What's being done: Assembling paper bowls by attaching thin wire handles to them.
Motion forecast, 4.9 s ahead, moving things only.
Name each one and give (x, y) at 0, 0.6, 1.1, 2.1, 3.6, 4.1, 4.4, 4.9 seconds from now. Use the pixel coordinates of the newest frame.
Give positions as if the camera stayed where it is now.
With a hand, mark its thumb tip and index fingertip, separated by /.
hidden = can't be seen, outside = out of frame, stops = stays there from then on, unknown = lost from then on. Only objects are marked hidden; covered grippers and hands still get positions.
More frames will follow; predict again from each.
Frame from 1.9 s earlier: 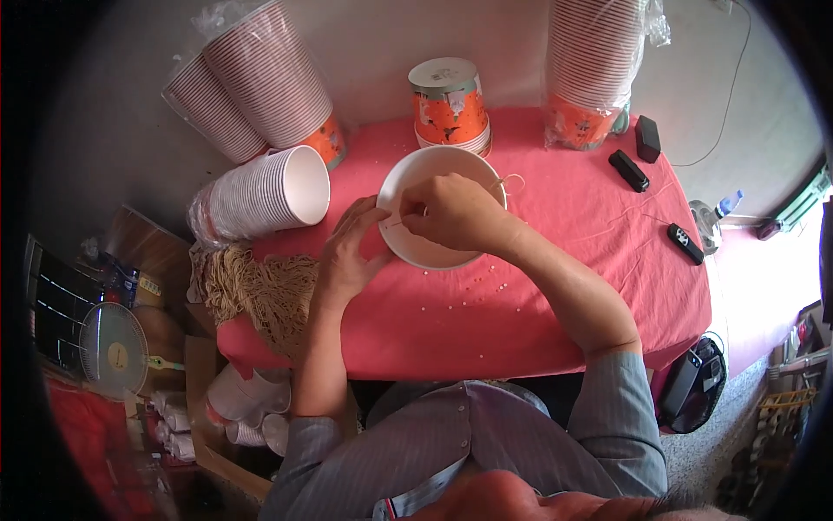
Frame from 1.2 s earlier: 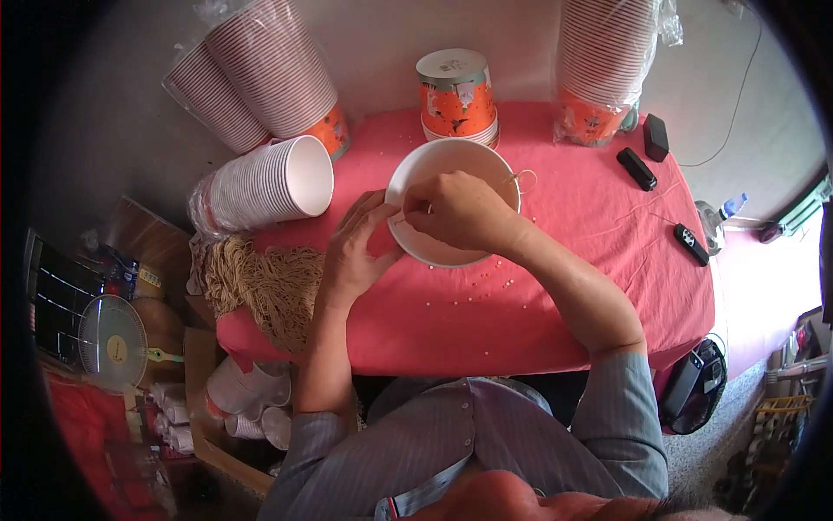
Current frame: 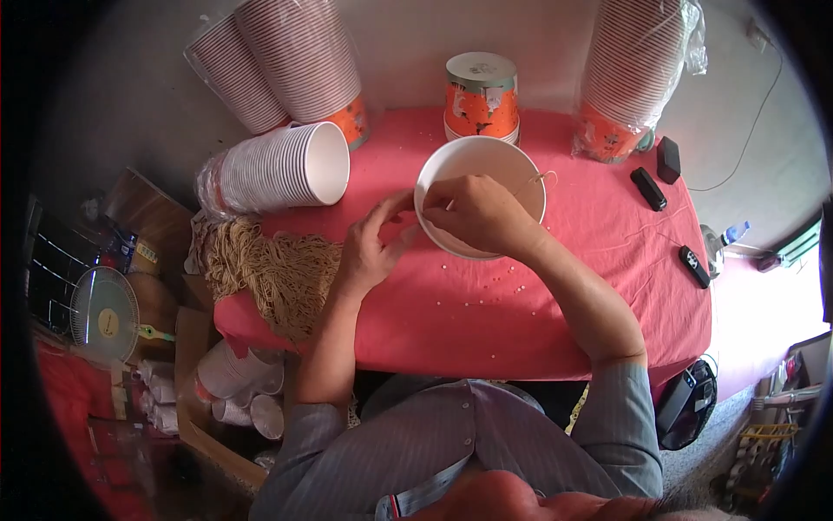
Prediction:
orange paper bowl: (479, 197) (480, 190) (474, 203) (470, 216) (464, 209) (467, 207) (467, 212) (473, 213)
thin tan wire handle: (531, 181) (525, 175) (468, 178) (442, 193) (456, 180) (443, 182) (437, 188) (453, 176)
left hand: (418, 228)/(410, 190) (382, 201)/(385, 198) (421, 179)/(421, 170) (403, 180)/(407, 190) (422, 183)/(418, 188) (429, 192)/(428, 194) (429, 194)/(426, 196) (431, 196)/(427, 203)
right hand: (435, 212)/(434, 209) (447, 203)/(444, 195) (429, 201)/(423, 187) (453, 192)/(434, 174) (471, 221)/(467, 220) (450, 199)/(441, 177) (456, 193)/(455, 191) (479, 158)/(482, 156)

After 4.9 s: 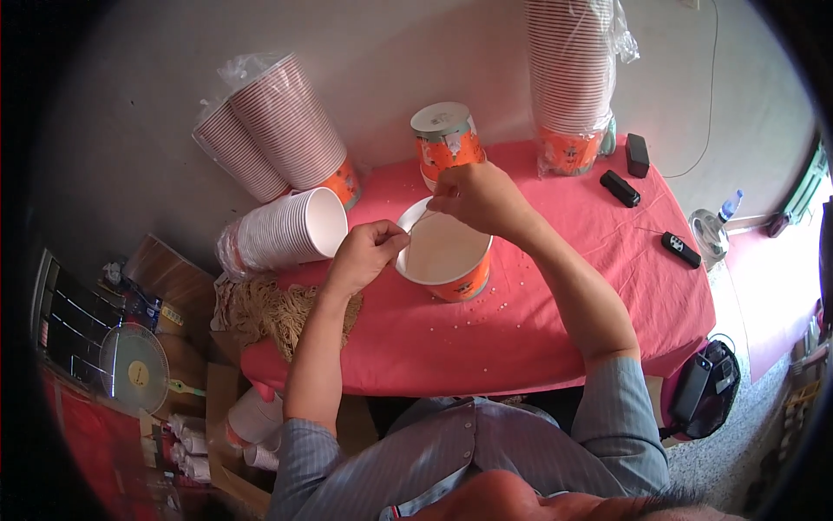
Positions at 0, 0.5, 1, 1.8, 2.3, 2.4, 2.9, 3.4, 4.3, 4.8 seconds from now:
thin tan wire handle: (423, 219) (413, 242) (408, 252) (411, 253) (412, 250) (413, 249) (413, 244) (415, 250) (420, 252) (421, 254)
left hand: (409, 238)/(408, 245) (406, 242)/(413, 247) (398, 248)/(406, 250) (397, 244)/(407, 247) (398, 251)/(406, 257) (399, 251)/(407, 258) (400, 250)/(410, 259) (409, 255)/(416, 261) stops
right hand: (438, 199)/(442, 197) (429, 252)/(425, 254) (409, 242)/(400, 241) (421, 240)/(414, 240) (424, 240)/(419, 233) (425, 235)/(419, 228) (426, 233)/(420, 225) (418, 240)/(412, 235) (429, 241)/(422, 233) (426, 246)/(422, 242)

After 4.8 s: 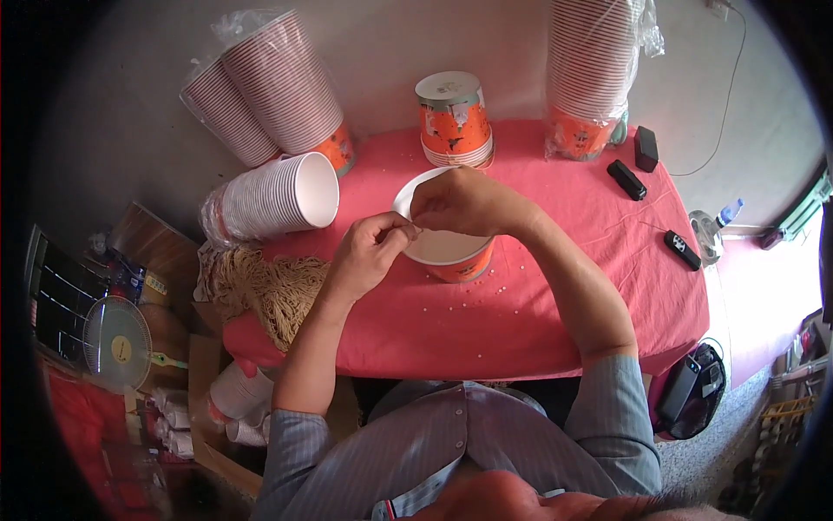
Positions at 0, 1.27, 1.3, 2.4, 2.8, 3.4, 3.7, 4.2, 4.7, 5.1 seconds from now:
orange paper bowl: (445, 223) (443, 223) (443, 224) (445, 221) (444, 222) (433, 217) (437, 218) (455, 215) stops
thin tan wire handle: (419, 229) (412, 217) (412, 217) (430, 207) (426, 201) (436, 176) (406, 204) (408, 216) (407, 213) (405, 223)
left hand: (407, 230)/(415, 234) (397, 221)/(411, 218) (397, 222)/(411, 218) (424, 217)/(417, 202) (419, 212)/(418, 205) (377, 215)/(376, 213) (381, 214)/(386, 209) (385, 223)/(390, 209) (404, 225)/(403, 213) (404, 231)/(403, 226)
right hand: (426, 221)/(421, 217) (437, 229)/(428, 227) (437, 229)/(429, 227) (436, 201)/(427, 199) (435, 193)/(429, 193) (470, 145)/(468, 147) (435, 181)/(432, 157) (415, 204)/(413, 203) (408, 216)/(406, 211) (407, 214)/(406, 212)

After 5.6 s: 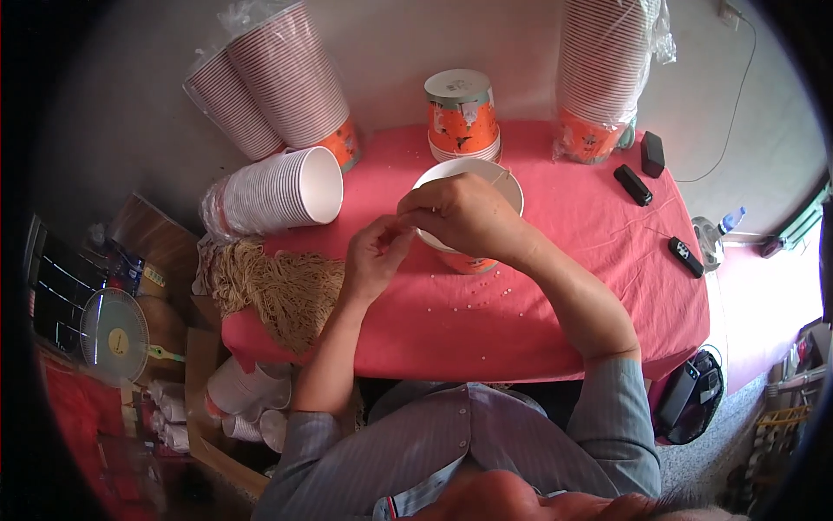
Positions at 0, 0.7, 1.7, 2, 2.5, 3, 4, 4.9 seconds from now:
orange paper bowl: (467, 215) (465, 212) (425, 199) (425, 206) (463, 77) (466, 96) (466, 107) (460, 110)
thin tan wire handle: (498, 178) (499, 178) hidden hidden (413, 99) (437, 130) (457, 152) hidden
left hand: (409, 234)/(410, 228) (408, 233)/(408, 224) (365, 181)/(367, 178) (372, 183)/(375, 179) (402, 195)/(397, 184) (402, 197)/(397, 184) (411, 202)/(410, 192) (409, 204)/(407, 196)
right hand: (413, 219)/(410, 215) (416, 230)/(410, 223) (470, 207)/(465, 181) (450, 216)/(436, 172) (506, 53)/(506, 48) (492, 68)/(494, 69) (481, 81)/(490, 81) (440, 101)/(446, 81)

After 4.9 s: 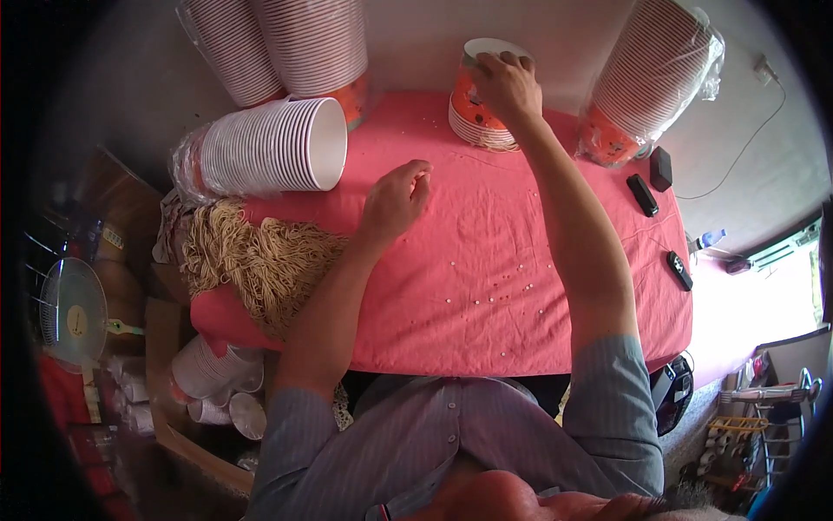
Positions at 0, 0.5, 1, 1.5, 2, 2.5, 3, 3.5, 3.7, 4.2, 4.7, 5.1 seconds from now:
orange paper bowl: (325, 143) (325, 143) (325, 143) (325, 143) (328, 134) (388, 175) (431, 189) stops
left hand: (428, 178)/(427, 169) (427, 181)/(427, 169) (396, 156)/(395, 146) (305, 138)/(296, 130) (309, 147)/(300, 127) (301, 146)/(294, 126) (274, 221)/(272, 215) (260, 239)/(267, 231) (261, 240)/(268, 230) (264, 237)/(264, 231) (268, 239)/(273, 230) (269, 243)/(279, 233)
right hand: (479, 72)/(489, 53) (489, 72)/(491, 59) (488, 69)/(495, 53) (323, 162)/(325, 157) (311, 171)/(325, 174) (442, 187)/(440, 180) (495, 176)/(478, 172) (482, 195)/(465, 186) (481, 196)/(464, 188) stops

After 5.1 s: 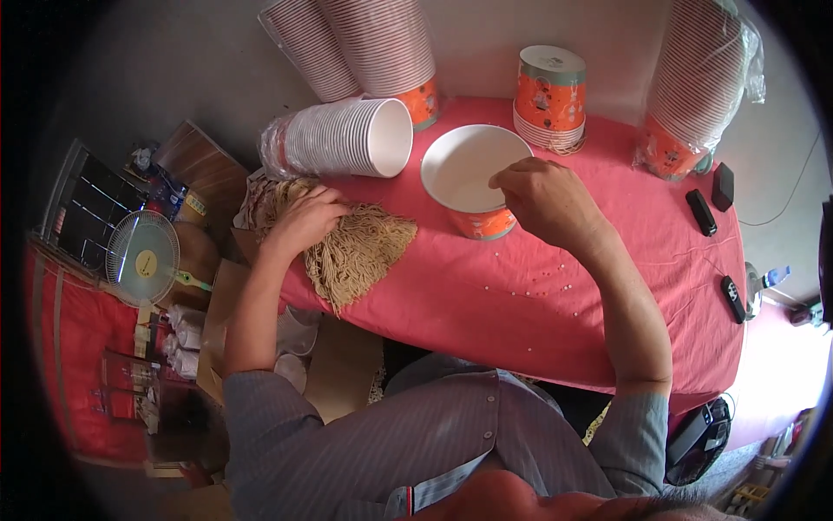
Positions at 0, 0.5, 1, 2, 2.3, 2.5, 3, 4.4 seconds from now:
thin tan wire handle: hidden hidden (368, 187) (495, 178) (496, 180) (514, 160) (502, 175) (493, 175)
left hand: (336, 218)/(346, 210) (335, 211)/(337, 207) (358, 188)/(356, 188) (487, 229)/(486, 225) (490, 218)/(488, 209) (477, 186)/(469, 166) (493, 180)/(494, 171) (474, 206)/(472, 201)
right hand: (515, 189)/(501, 184) (516, 190)/(500, 184) (504, 190)/(490, 179) (497, 154)/(481, 171) (500, 166)/(488, 175) (521, 167)/(513, 168) (517, 185)/(510, 180) (504, 170)/(506, 176)

